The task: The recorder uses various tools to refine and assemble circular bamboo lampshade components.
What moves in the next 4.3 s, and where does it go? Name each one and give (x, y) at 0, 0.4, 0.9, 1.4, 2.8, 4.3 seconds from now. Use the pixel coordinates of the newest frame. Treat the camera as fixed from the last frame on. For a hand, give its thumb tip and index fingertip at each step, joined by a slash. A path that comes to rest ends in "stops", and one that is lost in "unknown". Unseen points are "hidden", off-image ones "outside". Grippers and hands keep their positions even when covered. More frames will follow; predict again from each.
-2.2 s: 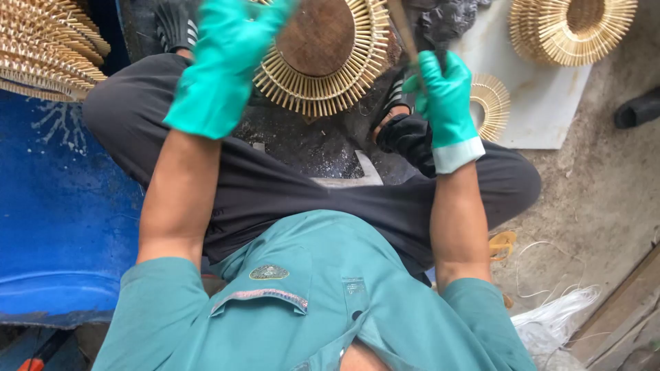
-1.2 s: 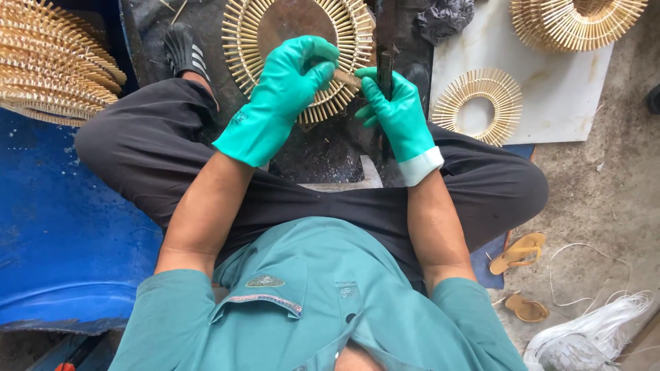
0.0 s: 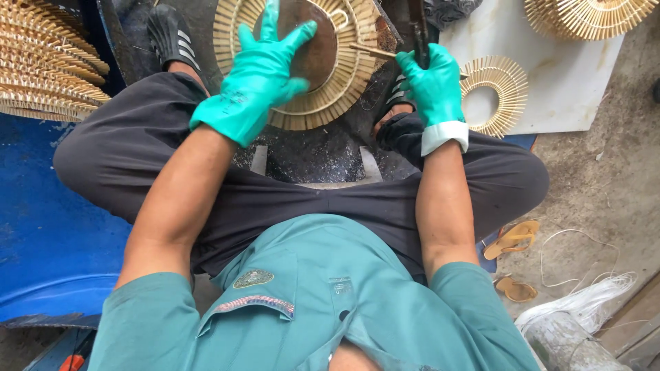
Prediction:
long dark knife: (418, 31) (402, 37) (405, 36) (397, 30) (413, 32) (413, 40)
flat bamboo stick: (397, 57) (390, 65) (393, 66) (382, 52) (394, 56) (398, 56)
left hand: (301, 95)/(315, 26) (314, 80)/(303, 4) (312, 81)/(292, 6) (307, 85)/(301, 11) (311, 83)/(291, 11) (309, 82)/(295, 4)
right hand: (399, 55)/(406, 60) (386, 61)/(394, 61) (393, 64)/(401, 63) (381, 45)/(391, 39) (393, 46)/(406, 54) (395, 56)/(408, 50)

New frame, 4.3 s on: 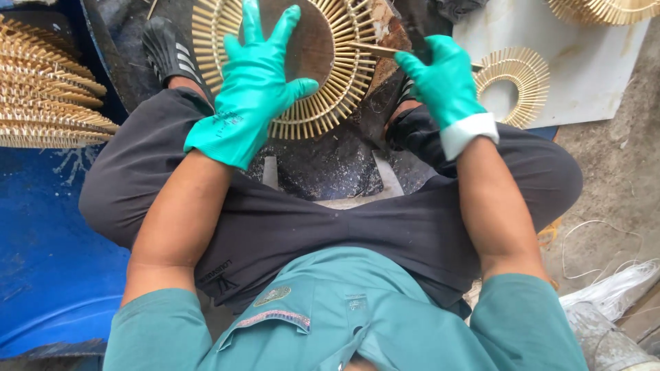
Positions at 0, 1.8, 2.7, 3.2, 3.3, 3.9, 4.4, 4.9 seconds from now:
spoked bamboo ring: (284, 46) (293, 51) (297, 60) (294, 61) (297, 58) (295, 55) (296, 62) (302, 49)
long dark knife: (418, 36) (492, 59) (484, 152) (498, 150) (484, 150) (510, 132) (492, 132) (493, 145)
flat bamboo stick: (402, 55) (448, 46) (357, 103) (365, 111) (365, 105) (379, 92) (371, 92) (360, 111)
left hand: (309, 88)/(290, 8) (309, 89)/(311, 23) (311, 80)/(301, 36) (300, 89)/(312, 24) (296, 90)/(315, 26) (299, 93)/(312, 34) (285, 97)/(315, 45) (312, 72)/(303, 18)
right hand: (399, 54)/(412, 47) (463, 51)/(462, 48) (388, 117)/(388, 104) (395, 114)/(394, 104) (394, 114)/(395, 103) (406, 101)/(405, 91) (403, 96)/(404, 86) (386, 115)/(384, 105)

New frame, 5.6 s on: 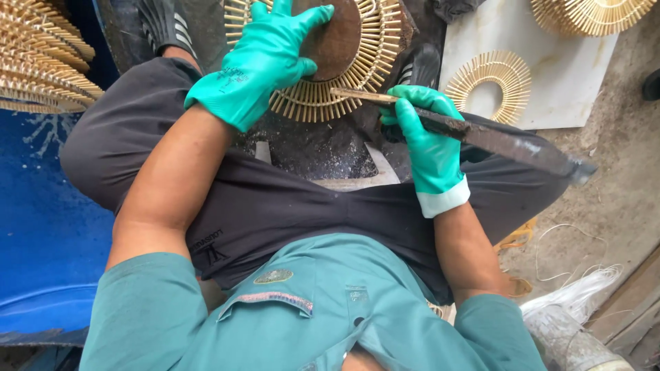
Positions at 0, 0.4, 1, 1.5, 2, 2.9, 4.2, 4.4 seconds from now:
long dark knife: (495, 140) (510, 128) (456, 32) (444, 36) (408, 145) (427, 30) (430, 32) (427, 36)
flat bamboo stick: (371, 96) (386, 80) (424, 44) (413, 38) (384, 152) (408, 30) stops
left hand: (305, 67)/(325, 7) (307, 72)/(326, 27) (321, 79)/(320, 3) (315, 82)/(323, 9) (315, 82)/(316, 8) (317, 81)/(318, 0) (316, 72)/outside (315, 73)/outside
right hand: (401, 103)/(403, 91) (419, 88)/(421, 77) (430, 38)/(440, 38) (421, 39)/(431, 34) (400, 137)/(390, 117) (405, 23)/(428, 20) stops

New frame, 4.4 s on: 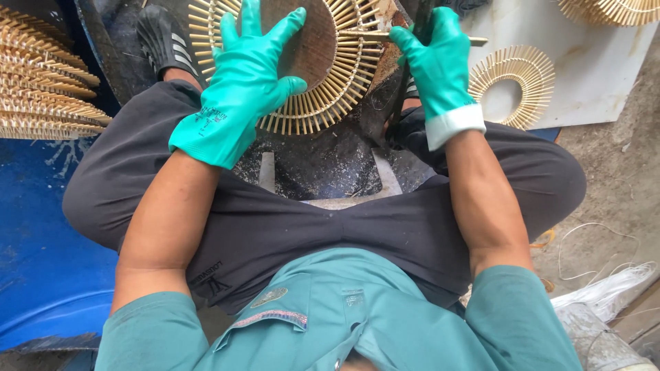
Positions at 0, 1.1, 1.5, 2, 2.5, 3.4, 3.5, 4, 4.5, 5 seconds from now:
spoked bamboo ring: (285, 43) (287, 47) (291, 45) (293, 43) (288, 42) (304, 46) (302, 45) (304, 65) (313, 60) (304, 58)
long dark knife: (418, 41) (512, 79) (422, 54) (426, 60) (542, 89) (406, 36) (390, 29) hidden hidden hidden
flat bamboo stick: (400, 36) (397, 77) (401, 56) (405, 62) (389, 72) (371, 105) (369, 108) (360, 125) stops
left hand: (300, 88)/(299, 9) (291, 85)/(306, 29) (300, 87)/(301, 16) (307, 87)/(308, 17) (307, 84)/(306, 16) (312, 71)/outside (311, 68)/outside (312, 75)/outside (283, 49)/outside (292, 68)/outside
right hand: (394, 30)/(418, 25) (430, 72)/(438, 61) (396, 48)/(411, 52) (400, 53)/(416, 59) (416, 64)/(423, 58) (395, 52)/(387, 53) (402, 49)/(400, 52) outside outside outside/(387, 10)

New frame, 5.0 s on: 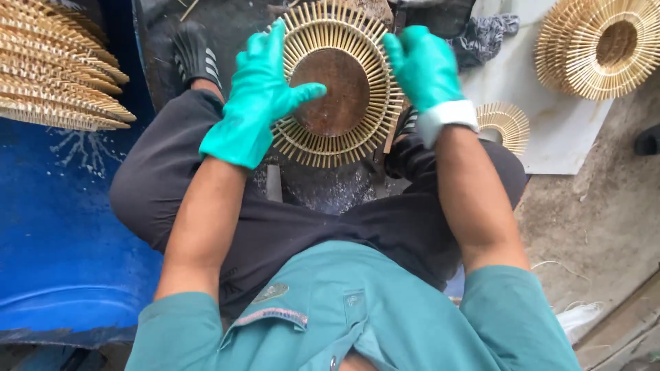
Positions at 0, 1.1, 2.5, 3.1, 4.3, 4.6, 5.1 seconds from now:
spoked bamboo ring: (330, 87) (329, 79) (315, 70) (304, 77) (312, 58) stops
long dark knife: hidden hidden (387, 55) (390, 47) (407, 161) (405, 160) (403, 153)
left hand: (319, 94)/(271, 22) (312, 79)/(271, 47) (317, 68)/(307, 54) (332, 115)/(312, 40) (334, 87)/(322, 25) (330, 87)/(323, 25) (337, 87)/(327, 30)
right hand: (386, 40)/(405, 53) (374, 94)/(394, 100) (386, 85)/(399, 81) (379, 83)/(382, 85) (412, 144)/(395, 146) (414, 140)/(397, 142) (413, 136)/(396, 139)

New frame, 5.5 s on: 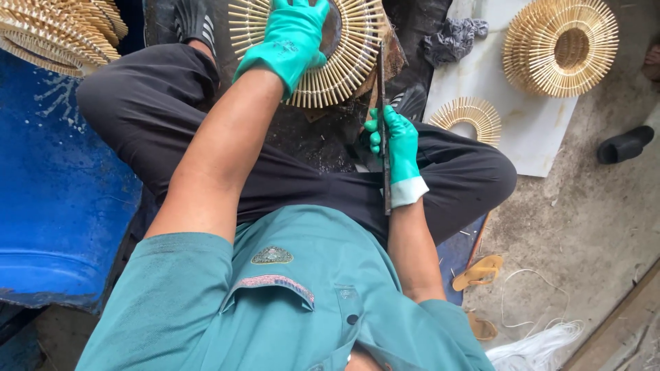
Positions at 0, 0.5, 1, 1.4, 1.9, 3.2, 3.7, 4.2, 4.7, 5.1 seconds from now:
spoked bamboo ring: (305, 27) (312, 26) (314, 26) (313, 21) (316, 24) stops
left hand: (317, 60)/(323, 6) (323, 58)/(330, 13) (322, 54)/outside (329, 57)/outside (328, 57)/(335, 2) (334, 49)/outside (330, 50)/(327, 1) (319, 50)/(333, 4) (320, 52)/(336, 21) (332, 55)/(315, 10)

